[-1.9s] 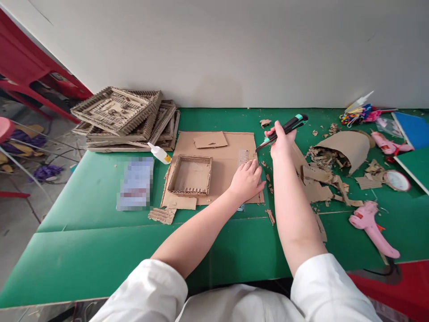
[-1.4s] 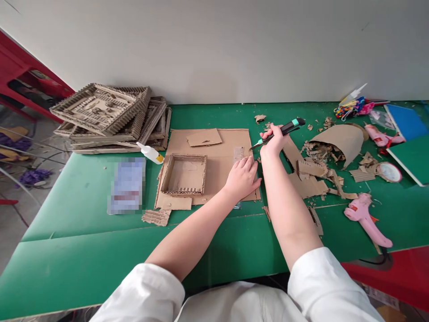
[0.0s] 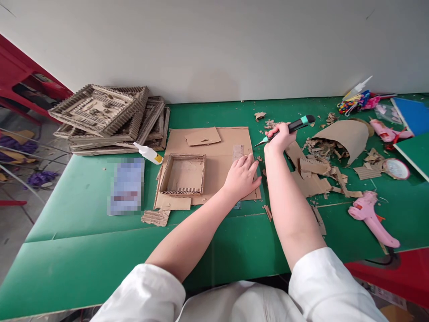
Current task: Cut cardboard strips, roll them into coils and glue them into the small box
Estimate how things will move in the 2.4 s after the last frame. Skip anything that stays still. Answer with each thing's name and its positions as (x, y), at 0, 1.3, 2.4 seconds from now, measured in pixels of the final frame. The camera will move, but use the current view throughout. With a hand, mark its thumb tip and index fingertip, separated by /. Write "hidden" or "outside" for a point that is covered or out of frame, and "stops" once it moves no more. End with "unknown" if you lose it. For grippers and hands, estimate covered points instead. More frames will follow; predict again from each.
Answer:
black and green utility knife: (286, 129) (285, 126) (265, 143)
right hand: (279, 123)/(283, 128) (276, 123)/(283, 123) (261, 137)/(262, 133)

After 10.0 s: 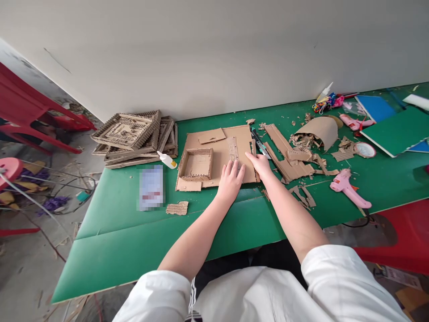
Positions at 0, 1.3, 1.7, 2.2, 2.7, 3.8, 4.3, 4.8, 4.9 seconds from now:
right hand: (245, 153)/(247, 158) (246, 156)/(247, 163) (244, 159)/(247, 167) (246, 158)/(248, 164) (246, 158)/(249, 168) (250, 161)/(254, 167) (253, 158)/(257, 165) (250, 157)/(252, 167) (246, 160)/(249, 166)

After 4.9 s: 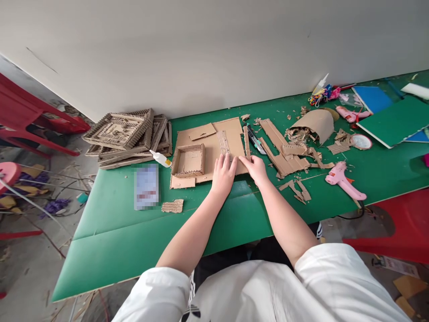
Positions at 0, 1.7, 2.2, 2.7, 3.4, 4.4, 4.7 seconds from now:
narrow corrugated cardboard strip: (247, 146) (246, 146) (253, 142) (261, 138) (239, 161) (239, 182) (237, 185)
left hand: (231, 167)/(235, 158) (233, 164)/(237, 156) (233, 164)/(236, 156) (230, 163)/(233, 156) (226, 174)/(231, 169) (236, 190)/(235, 185) (236, 190)/(235, 183)

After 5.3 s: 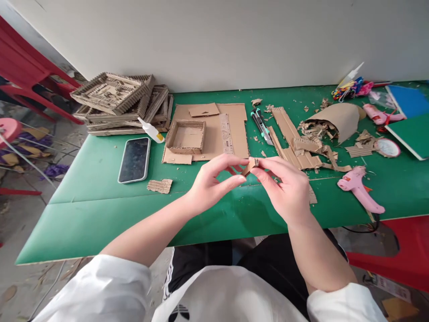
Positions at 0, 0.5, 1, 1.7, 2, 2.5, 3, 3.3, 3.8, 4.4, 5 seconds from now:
narrow corrugated cardboard strip: (252, 164) (260, 164) (260, 167) (266, 165) (261, 173) (255, 162) (270, 151) (277, 146) (254, 164) (250, 158) (245, 156)
left hand: (248, 181)/(251, 166) (259, 171)/(264, 161) (262, 174)/(263, 165) (259, 175)/(265, 168) (262, 184)/(264, 169) (248, 167)/(242, 156) unknown
right hand: (253, 170)/(248, 165) (266, 170)/(260, 160) (270, 173)/(259, 170) (271, 173)/(265, 179) (268, 175)/(268, 180) (286, 161)/(285, 165) (278, 151)/(271, 150) (276, 148)/(267, 143) (249, 171)/(253, 178) (264, 163)/(258, 166) (272, 156)/(265, 150)

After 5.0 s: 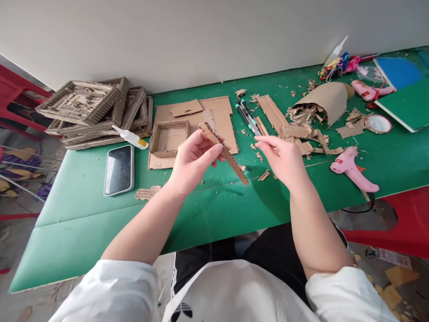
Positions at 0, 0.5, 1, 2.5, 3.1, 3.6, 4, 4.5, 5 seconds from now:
narrow corrugated cardboard strip: (224, 153) (225, 145) (215, 145) (245, 141) (239, 109) (212, 119) (201, 124) (203, 129) (220, 134)
left hand: (226, 146)/(223, 142) (222, 147)/(222, 130) (226, 157)/(241, 150) (236, 167)/(233, 175) (236, 172)/(238, 176) (238, 168)/(236, 175) stops
right hand: (258, 147)/(250, 143) (236, 160)/(234, 148) (242, 164)/(235, 165) (247, 163)/(246, 170) (245, 170)/(241, 172) (244, 167)/(239, 167) (241, 168)/(235, 163) (242, 167)/(236, 164) (243, 161)/(239, 162)

